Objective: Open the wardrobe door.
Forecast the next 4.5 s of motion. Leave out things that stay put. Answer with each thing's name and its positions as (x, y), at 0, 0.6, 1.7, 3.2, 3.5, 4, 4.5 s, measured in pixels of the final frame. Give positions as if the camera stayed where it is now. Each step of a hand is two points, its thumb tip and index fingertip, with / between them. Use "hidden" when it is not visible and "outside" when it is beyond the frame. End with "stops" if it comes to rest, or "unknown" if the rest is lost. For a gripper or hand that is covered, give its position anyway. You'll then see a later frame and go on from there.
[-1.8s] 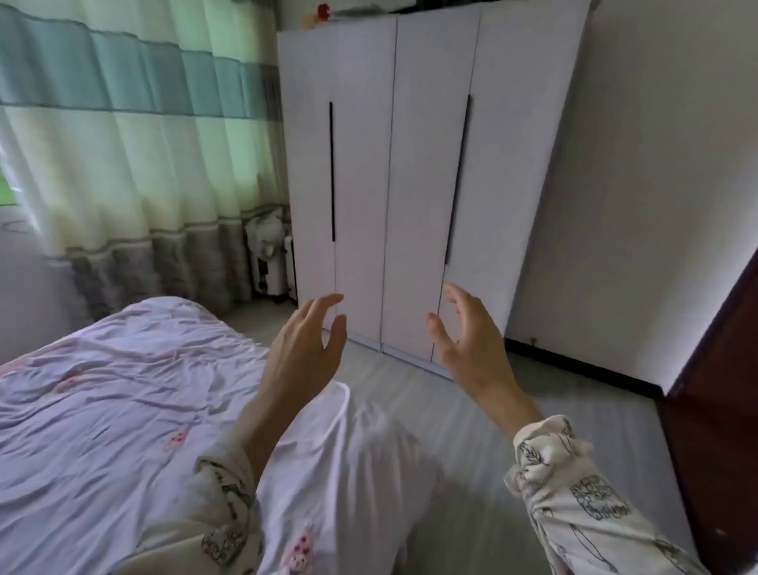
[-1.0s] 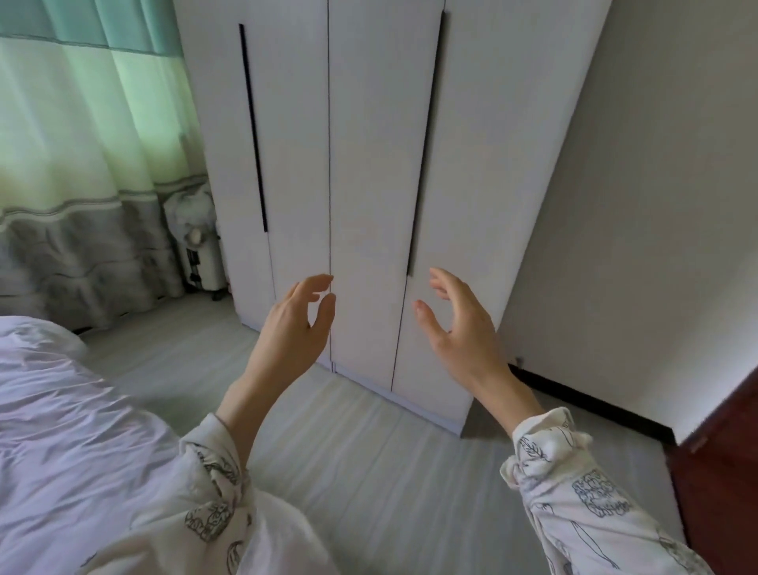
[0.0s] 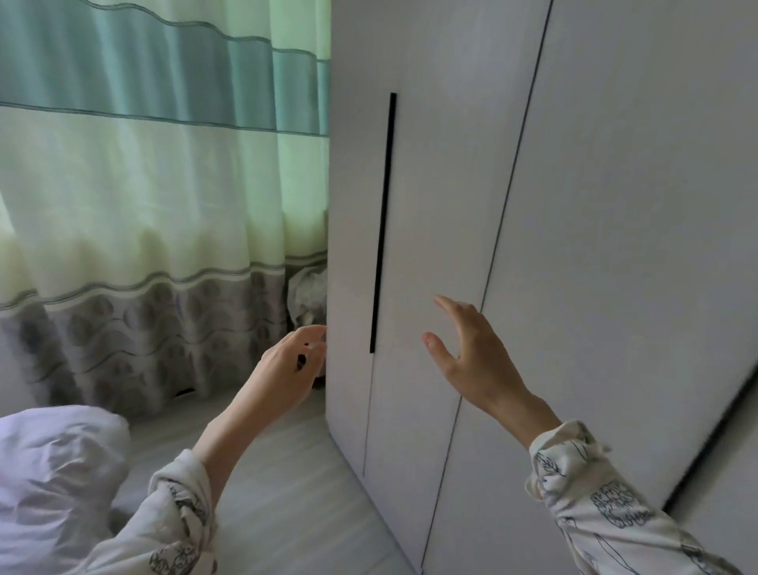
wardrobe door with long black handle: (355, 225) (355, 225) (375, 190) (313, 192) (316, 176) stops
plain wardrobe door without handle: (438, 243) (438, 243) (438, 243) (438, 243) (438, 243) (438, 243) (495, 173)
left hand: (321, 346)/(329, 327) (357, 226)/(355, 211) (373, 197)/(372, 194) (217, 192)/(222, 174) (237, 191)/(243, 178) (360, 186)/(370, 173) (381, 185)/(388, 166)
right hand: (425, 334)/(434, 296) (400, 207)/(403, 187) (401, 206)/(406, 178) (233, 208)/(234, 186) (273, 204)/(278, 183) (389, 191)/(399, 168) (407, 207)/(419, 181)

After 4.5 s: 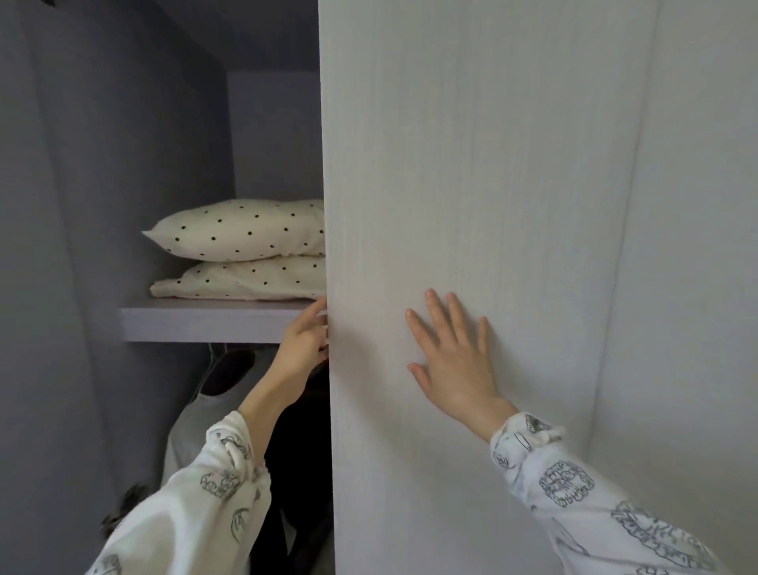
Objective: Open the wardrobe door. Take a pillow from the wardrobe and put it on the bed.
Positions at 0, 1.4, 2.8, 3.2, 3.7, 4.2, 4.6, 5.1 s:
plain wardrobe door without handle: (474, 273) outside (556, 215) stops
cream polka-dot pillow with tags: (249, 230) (249, 230) (249, 230) (329, 222) (315, 182) (328, 225) (326, 219) (316, 229)
cream polka-dot pillow with pale pink underside: (251, 280) (251, 280) (251, 280) (251, 280) (251, 280) (336, 293) (342, 285) (330, 274)
left hand: (325, 337)/(347, 298) outside (311, 251)/(317, 205) (298, 232)/(312, 213) (267, 182)/(277, 159) (295, 252)/(291, 201) (309, 211)/(309, 194) (287, 222)/(289, 208)
right hand: (413, 366)/(413, 313) outside (392, 246)/(394, 208) (398, 236)/(391, 213) (399, 173)/(384, 155) (344, 318)/(337, 281) (376, 294)/(345, 265) (362, 292)/(368, 284)

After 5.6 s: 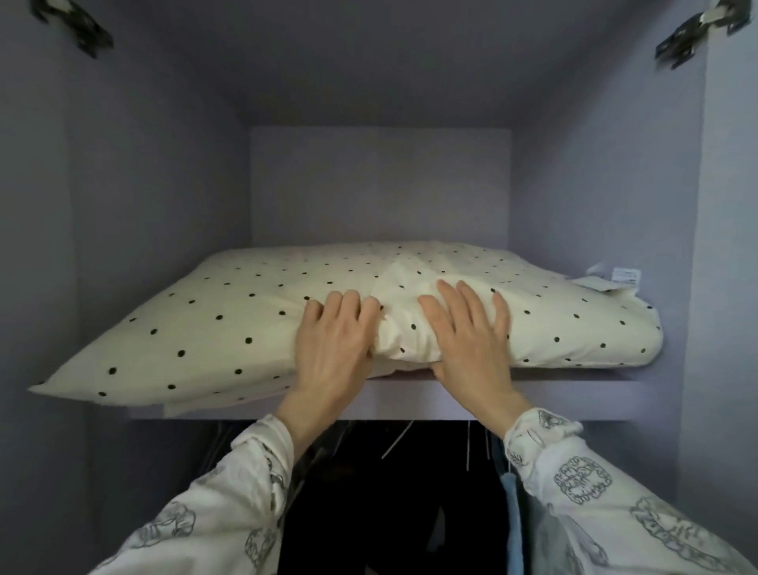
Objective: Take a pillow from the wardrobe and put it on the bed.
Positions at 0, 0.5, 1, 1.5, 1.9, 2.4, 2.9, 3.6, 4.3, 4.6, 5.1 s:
cream polka-dot pillow with tags: (379, 311) (379, 321) (386, 325) (394, 314) (399, 311) (393, 332) (383, 342) (390, 361) (386, 363) (384, 359) (398, 368)
left hand: (347, 336)/(360, 323) (388, 402)/(360, 373) (378, 394)/(358, 341) (345, 347)/(345, 309) (383, 215)/(376, 180) (377, 220)/(345, 185) (387, 260)/(340, 200) (343, 255)/(328, 243) (388, 266)/(341, 240) (412, 270)/(370, 202) (414, 291)/(369, 210)
right hand: (444, 373)/(429, 305) (408, 406)/(424, 369) (414, 372)/(419, 351) (392, 376)/(400, 329) (389, 392)/(397, 341) (397, 418)/(399, 360) (402, 427)/(401, 370) (481, 446)/(489, 401) (511, 424)/(523, 433) (509, 417)/(523, 426) (527, 431)/(535, 430)

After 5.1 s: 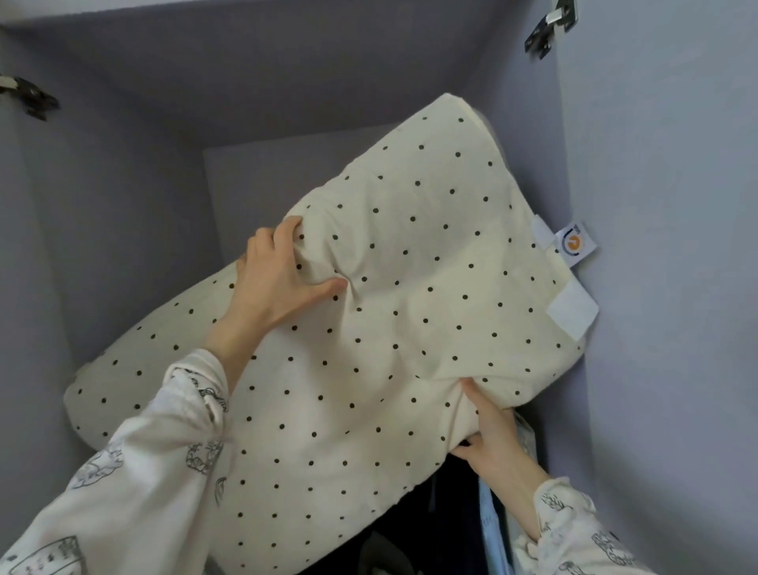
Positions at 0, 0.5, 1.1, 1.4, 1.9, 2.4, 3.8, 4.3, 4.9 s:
cream polka-dot pillow with tags: (343, 344) (367, 407) (387, 574) outside hidden hidden hidden hidden hidden
left hand: (343, 280)/(299, 219) (281, 342)/(235, 318) (286, 505)/(242, 467) outside/(315, 529) outside unknown
right hand: (456, 377)/(470, 378) (468, 357)/(490, 341) (486, 477)/(526, 462) outside unknown

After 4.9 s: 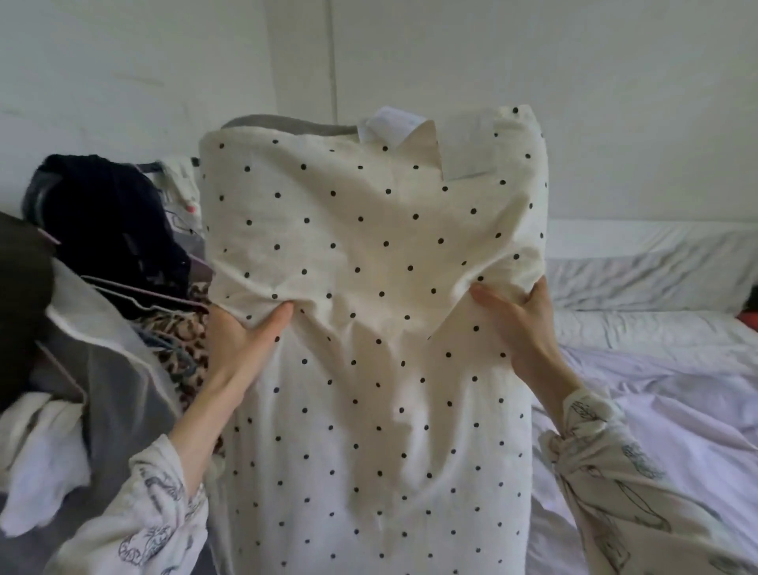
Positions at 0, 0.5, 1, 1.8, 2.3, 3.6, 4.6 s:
cream polka-dot pillow with tags: (379, 350) (424, 262) (452, 237) (501, 218) (527, 244) (525, 281) (517, 286)
left hand: (292, 307)/(262, 284) (384, 225)/(367, 214) (429, 206)/(410, 201) (500, 198)/(489, 198) (538, 244)/(530, 242) (527, 285)/(526, 282) (496, 297)/(502, 295)
right hand: (473, 282)/(506, 269) (480, 226)/(499, 224) (495, 214)/(509, 215) (540, 223)/(550, 229) (559, 270)/(566, 276) (546, 310)/(552, 322) (502, 308)/(518, 312)

